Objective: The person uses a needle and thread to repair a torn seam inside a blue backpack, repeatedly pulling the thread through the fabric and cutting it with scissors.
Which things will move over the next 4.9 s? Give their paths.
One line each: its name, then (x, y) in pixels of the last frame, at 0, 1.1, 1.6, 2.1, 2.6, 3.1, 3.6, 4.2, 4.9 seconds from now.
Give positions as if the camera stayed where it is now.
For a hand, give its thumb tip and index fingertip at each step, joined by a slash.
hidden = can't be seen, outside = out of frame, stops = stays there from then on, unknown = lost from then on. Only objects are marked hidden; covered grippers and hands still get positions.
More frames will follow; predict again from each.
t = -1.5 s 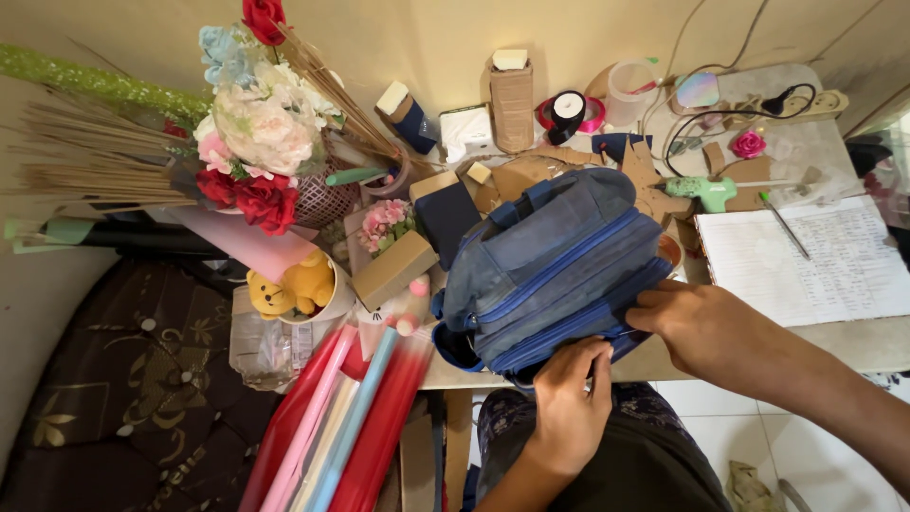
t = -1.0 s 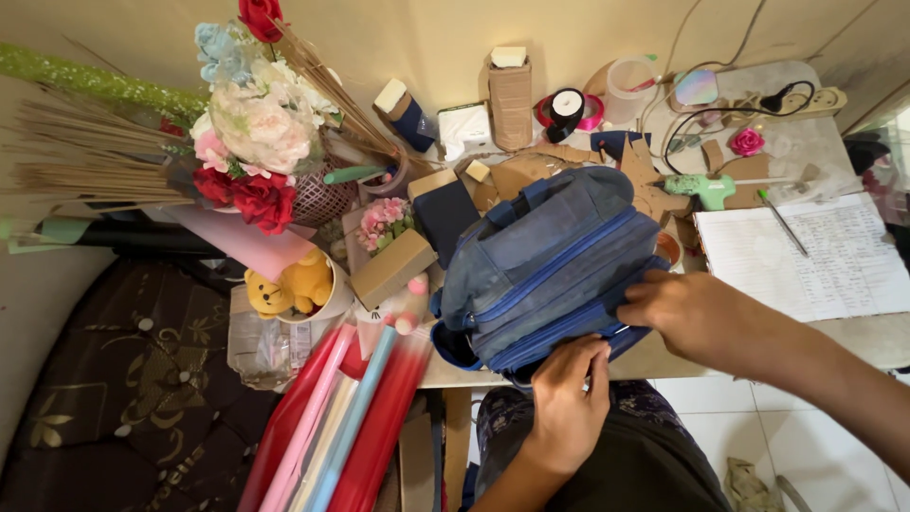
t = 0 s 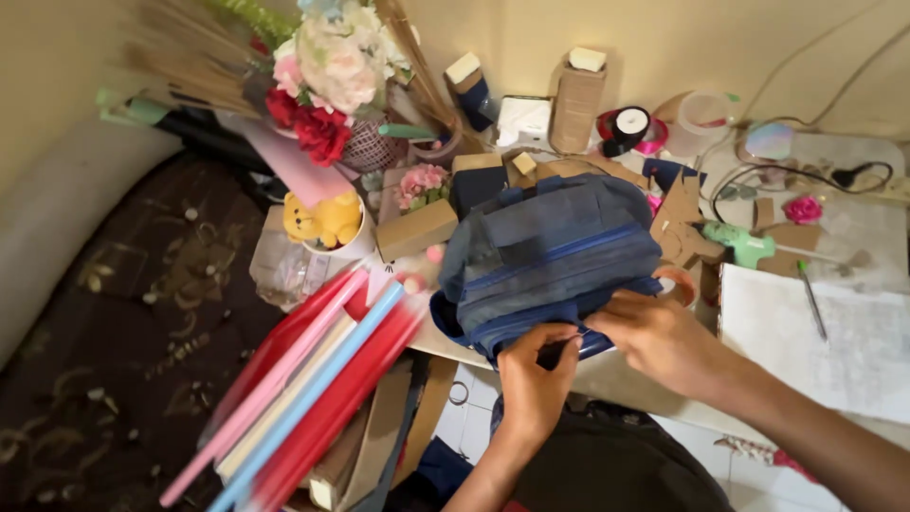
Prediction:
blue-handled scissors: hidden (652, 312) (703, 324) (698, 444) (696, 458) (713, 439) (653, 441) (623, 409) (721, 351)
sewing needle with thread: (576, 337) (562, 342) (566, 343) (565, 328) (570, 331) (549, 333) (563, 327) (556, 323) (610, 337)
left hand: (577, 341)/(570, 329) (542, 340)/(525, 332) (553, 340)/(537, 321) (552, 324)/(536, 307) (557, 323)/(541, 305) (534, 326)/(515, 309) (542, 324)/(519, 315) (537, 321)/(514, 315) (578, 332)/(575, 319)
right hand: (627, 345)/(592, 325) (658, 322)/(663, 320) (728, 330)/(728, 325) (724, 480)/(708, 465) (705, 478)/(721, 484) (729, 489)/(701, 456) (670, 447)/(637, 465) (628, 439)/(630, 445) (695, 362)/(704, 373)

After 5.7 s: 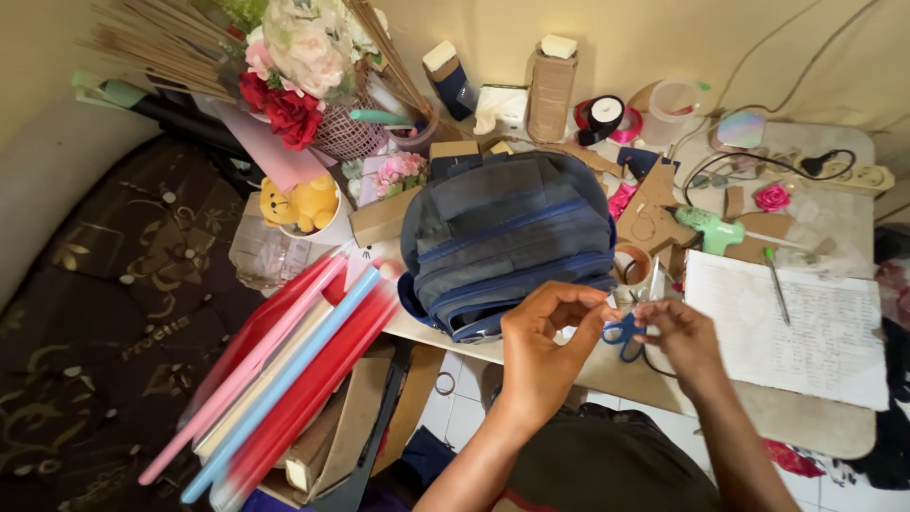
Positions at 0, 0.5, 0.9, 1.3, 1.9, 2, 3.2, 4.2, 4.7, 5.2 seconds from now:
blue backpack: (508, 242) (508, 242) (508, 242) (508, 242) (508, 242) (508, 242) (508, 242) (529, 222) (541, 216) (541, 216)
notebook with batik cover: (783, 327) (783, 327) (783, 327) (783, 327) (783, 327) (783, 327) (783, 327) (835, 318) (831, 319) (817, 315)
sewing needle with thread: (611, 303) (638, 315) (639, 316) (635, 307) (620, 325) (619, 328) hidden hidden hidden hidden
left hand: (603, 312)/(598, 299) (631, 320)/(628, 303) (633, 318)/(629, 306) (626, 314)/(622, 297) (610, 328)/(605, 323) (612, 336)/(606, 331) (551, 344)/(553, 335) (547, 329)/(546, 322) (542, 310)/(544, 302) (508, 173)/(510, 171)
right hand: (654, 311)/(641, 313) (653, 339)/(648, 330) (648, 340)/(644, 326) (667, 337)/(662, 326) (646, 336)/(635, 313) (640, 340)/(631, 327) (638, 344)/(641, 336) (870, 370)/(884, 345) (764, 334)/(780, 327) (620, 355)/(621, 327)

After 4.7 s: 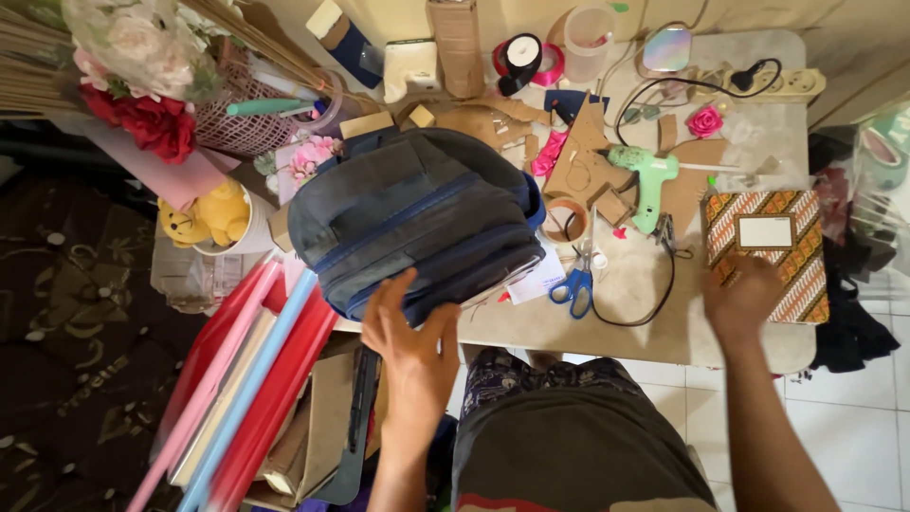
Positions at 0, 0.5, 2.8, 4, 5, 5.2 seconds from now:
blue backpack: (415, 225) (415, 225) (256, 405) (356, 297) (386, 289) (386, 289)
white paper card: (536, 276) (536, 276) (605, 213) (628, 276) stops
small black thread spool: hidden hidden hidden hidden (573, 136) (594, 203)
left hand: (452, 317)/(452, 309) (372, 180)/(369, 181) outside (268, 303)/(256, 298) (475, 247)/(474, 249) (551, 235)/(551, 239)
right hand: (710, 271)/(726, 262) (568, 319)/(566, 290) (621, 218)/(619, 203) (586, 201)/(585, 192) (582, 161)/(587, 152) (603, 232)/(603, 203)

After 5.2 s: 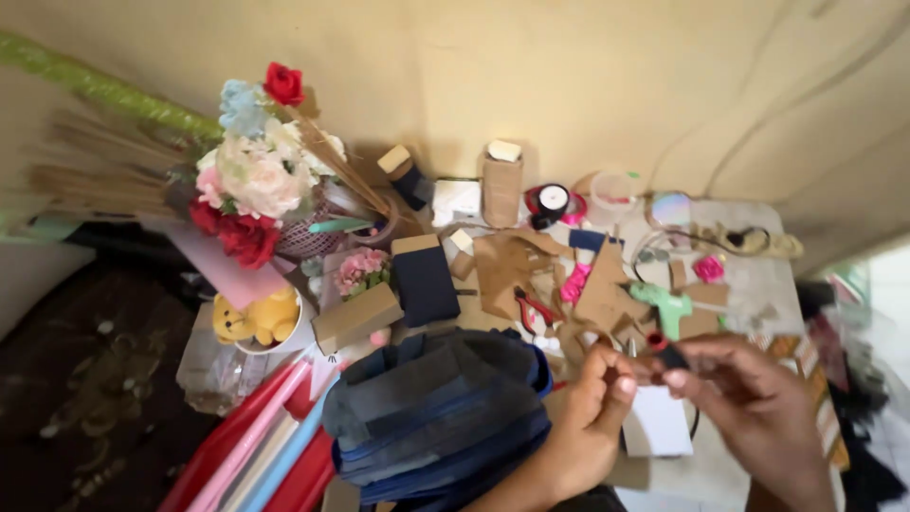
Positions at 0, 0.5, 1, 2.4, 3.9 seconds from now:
sewing needle with thread: hidden hidden hidden (704, 422) (685, 422)
left hand: (626, 376)/(623, 379) (591, 462)/(588, 464) (570, 467)/(567, 473) (700, 441)/(702, 436) (675, 406)/(676, 403)
right hand: (678, 379)/(676, 353) (899, 506)/(895, 511) outside (728, 449)/(732, 445) (817, 429)/(812, 412)

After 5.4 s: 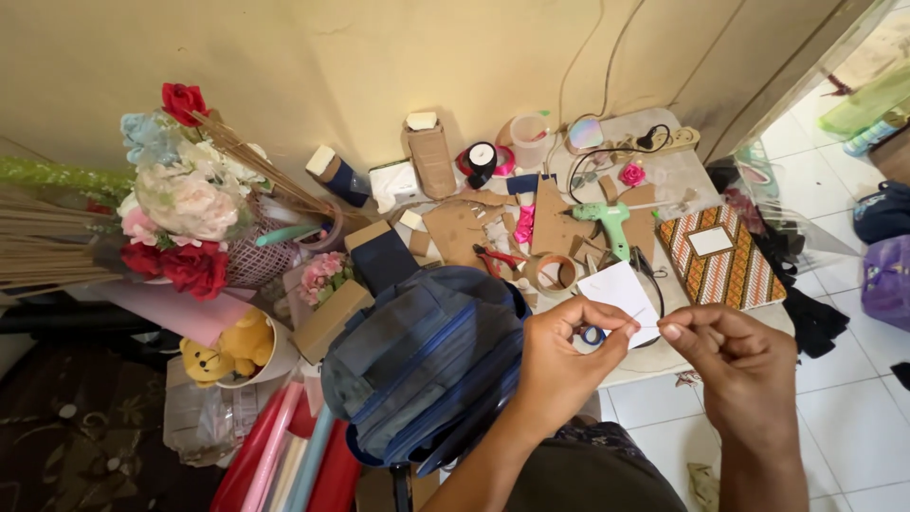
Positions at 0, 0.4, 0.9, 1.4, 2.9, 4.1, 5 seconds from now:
sewing needle with thread: (638, 317) (578, 294) (655, 300) (641, 304) (645, 273) (631, 286) (631, 291)
left hand: (632, 331)/(621, 330) (579, 306)/(567, 304) (645, 304)/(636, 302) (624, 313)/(615, 309) (640, 292)/(631, 284) (637, 299)/(624, 289) (635, 300)/(623, 292)
right hand: (670, 329)/(669, 318) (704, 315)/(704, 306) (668, 305)/(669, 294) (682, 294)/(681, 280) (666, 278)/(668, 264) (646, 280)/(653, 275) (647, 286)/(655, 277)

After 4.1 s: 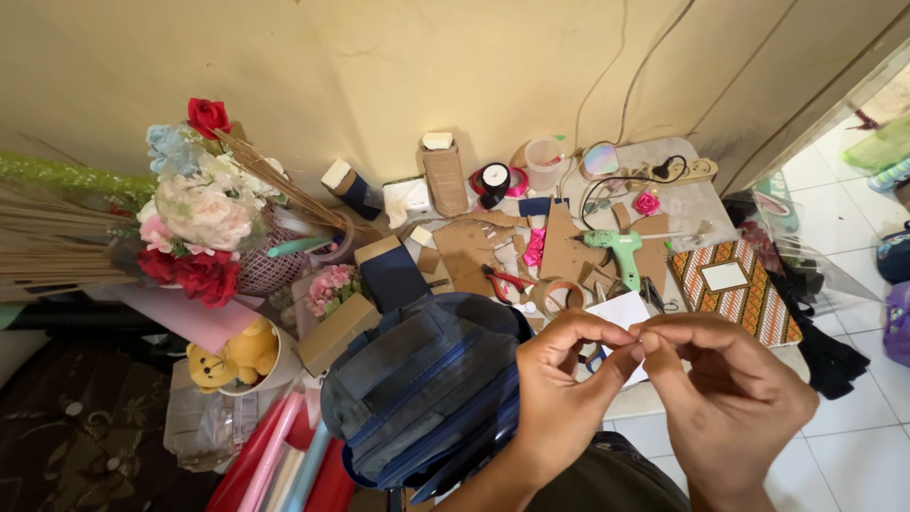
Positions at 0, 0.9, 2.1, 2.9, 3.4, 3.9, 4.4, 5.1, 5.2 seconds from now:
sewing needle with thread: (636, 338) (635, 343) (629, 345) (629, 342) (631, 343) (620, 334) (554, 311) (512, 375) (501, 370)
left hand: (641, 351)/(628, 340) (639, 353)/(627, 344) (619, 355)/(621, 344) (614, 353)/(617, 345) (618, 361)/(621, 346) (610, 353)/(616, 340) (546, 325)/(547, 310) (498, 365)/(497, 367) (491, 360)/(490, 362)
right hand: (652, 334)/(659, 330) (652, 341)/(661, 332) (653, 345)/(658, 335) (657, 343)/(658, 326) (657, 341)/(657, 327) (724, 306)/(707, 305) (603, 322)/(585, 320) (603, 329)/(602, 329) (596, 337)/(591, 336)

